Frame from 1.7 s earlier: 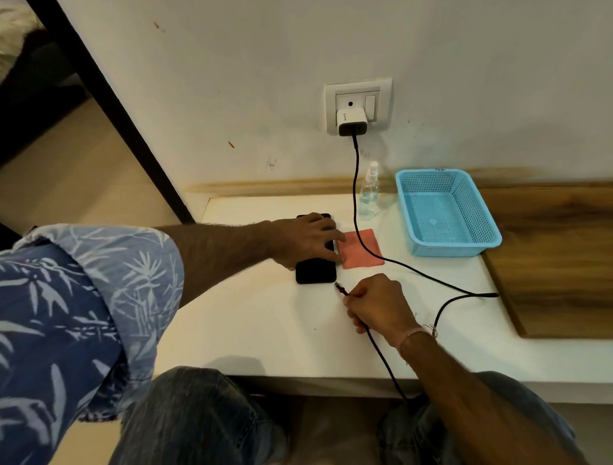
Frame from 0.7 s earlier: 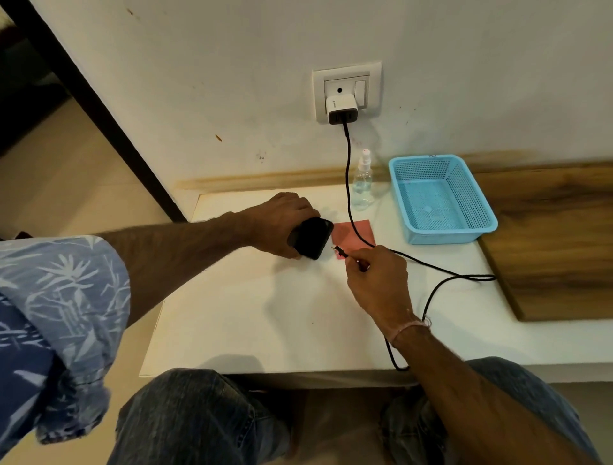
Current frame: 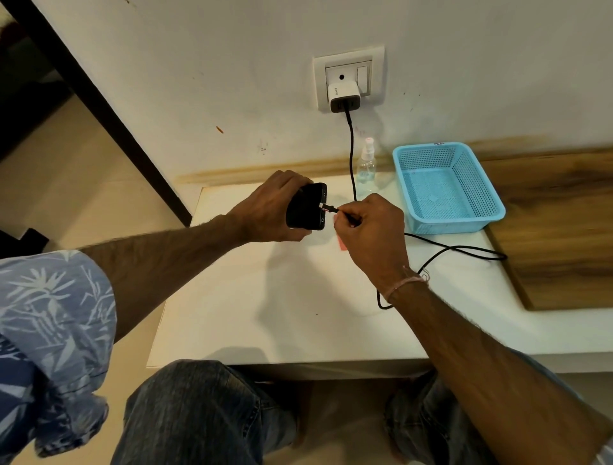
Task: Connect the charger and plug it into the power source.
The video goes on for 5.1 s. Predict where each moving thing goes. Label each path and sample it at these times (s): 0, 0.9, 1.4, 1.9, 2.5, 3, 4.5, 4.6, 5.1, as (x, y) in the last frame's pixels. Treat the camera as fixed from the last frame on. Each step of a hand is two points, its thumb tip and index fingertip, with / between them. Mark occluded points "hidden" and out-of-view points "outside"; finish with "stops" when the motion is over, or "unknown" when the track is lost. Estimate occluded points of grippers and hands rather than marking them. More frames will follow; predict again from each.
black smartphone: (305, 206) (307, 206) (310, 207) (312, 211) (302, 214) (282, 191) (269, 191) stops
black charging cable: (444, 246) (445, 244) (444, 244) (443, 244) (439, 241) (363, 233) (387, 228) stops
left hand: (304, 232)/(304, 187) (307, 233)/(307, 187) (310, 233)/(307, 189) (310, 235)/(307, 192) (297, 234)/(296, 201) (290, 207)/(288, 185) (339, 259)/(326, 219) (340, 260)/(326, 216) (341, 260)/(325, 213)
right hand: (340, 210)/(338, 210) (343, 203)/(343, 204) (341, 203)/(342, 206) (347, 208)/(344, 212) (311, 231)/(319, 200) (299, 206)/(304, 176) (373, 100)/(362, 99) (372, 102)/(362, 101) (365, 108)/(351, 103)

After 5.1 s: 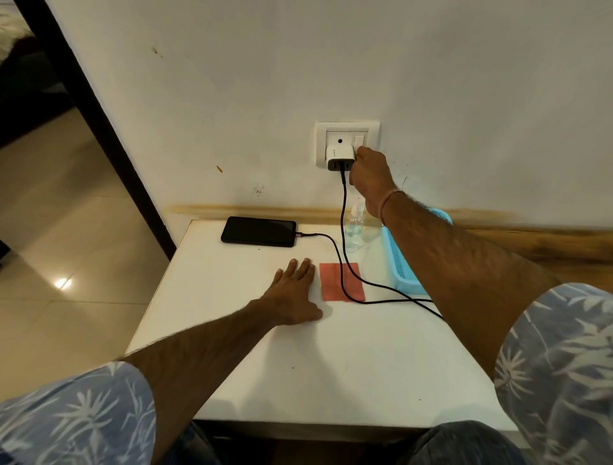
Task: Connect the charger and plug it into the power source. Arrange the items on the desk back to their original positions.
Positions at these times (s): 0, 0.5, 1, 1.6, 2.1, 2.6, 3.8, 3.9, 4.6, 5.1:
black charging cable: (369, 284) (369, 284) (390, 290) (368, 329) (291, 285) (281, 256) (275, 270) (275, 272) (277, 277) (280, 278)
left hand: (323, 310)/(311, 260) (324, 307)/(314, 266) (370, 326)/(363, 326) (359, 322)/(359, 332) (273, 277)/(283, 288) (254, 251)/(259, 255) (227, 237)/(232, 230) (226, 238)/(232, 228) (236, 249)/(226, 214) (256, 249)/(258, 217)
right hand: (359, 170)/(347, 164) (368, 195)/(361, 176) (411, 307)/(410, 296) (357, 336)/(376, 346) (291, 269)/(290, 272) (279, 235)/(283, 224) (302, 228)/(303, 218) (301, 228)/(302, 219) (300, 233)/(301, 227) (298, 233)/(299, 225)

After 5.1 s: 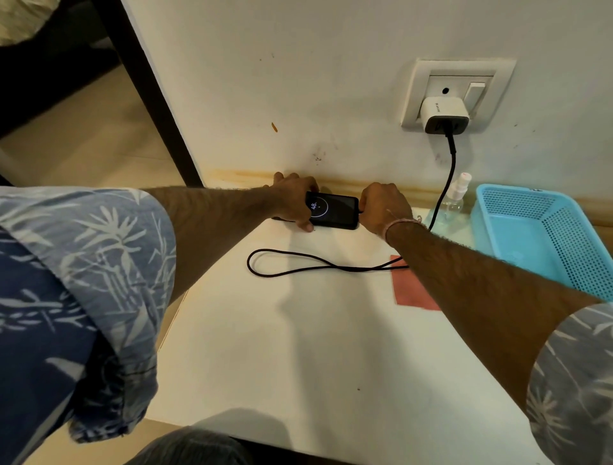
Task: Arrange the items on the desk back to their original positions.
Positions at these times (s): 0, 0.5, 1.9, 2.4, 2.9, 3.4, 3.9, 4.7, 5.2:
black charging cable: (335, 267) (337, 267) (330, 232) (335, 239) (350, 252) (572, 195) stops
small clear spray bottle: (451, 203) (451, 203) (451, 203) (451, 203) (451, 203) (451, 203) (459, 203) (587, 145) (568, 203)
left hand: (311, 230)/(313, 191) (310, 229)/(312, 192) (285, 232)/(283, 222) (292, 236)/(288, 213) (315, 264)/(300, 230) (433, 251)/(443, 246) (449, 214)/(447, 206) (545, 158)/(545, 161) (512, 198)/(506, 200)
right hand: (363, 214)/(365, 204) (366, 212)/(366, 201) (355, 230)/(354, 228) (348, 241)/(346, 225) (356, 269)/(355, 240) (452, 239)/(457, 228) (454, 212)/(443, 212) (558, 154)/(546, 147) (538, 207)/(526, 192)

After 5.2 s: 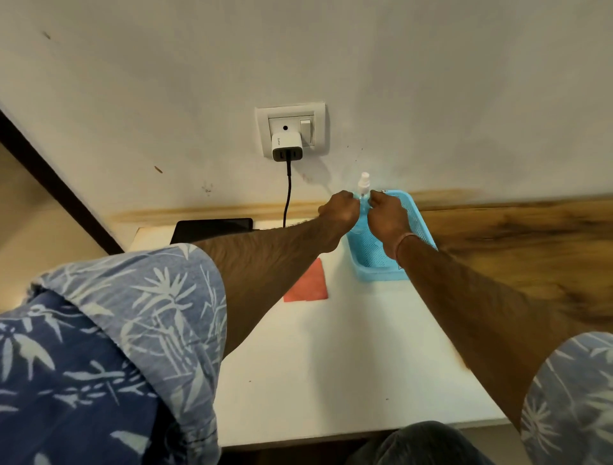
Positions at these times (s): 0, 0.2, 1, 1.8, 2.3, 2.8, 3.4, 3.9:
red square cloth: (308, 283) (308, 283) (311, 285) (359, 212) (384, 214) (377, 230) (377, 226) (382, 222)
left hand: (352, 200)/(355, 202) (351, 201)/(356, 202) (316, 270)/(317, 254) (340, 207)/(342, 199) (358, 247)/(348, 221) (355, 248)/(354, 231) stops
right hand: (374, 204)/(368, 194) (371, 202)/(367, 193) (388, 216)/(387, 196) (354, 210)/(361, 207) (397, 218)/(385, 213) (378, 239)/(373, 239) (371, 229)/(371, 219) (367, 235)/(364, 226)

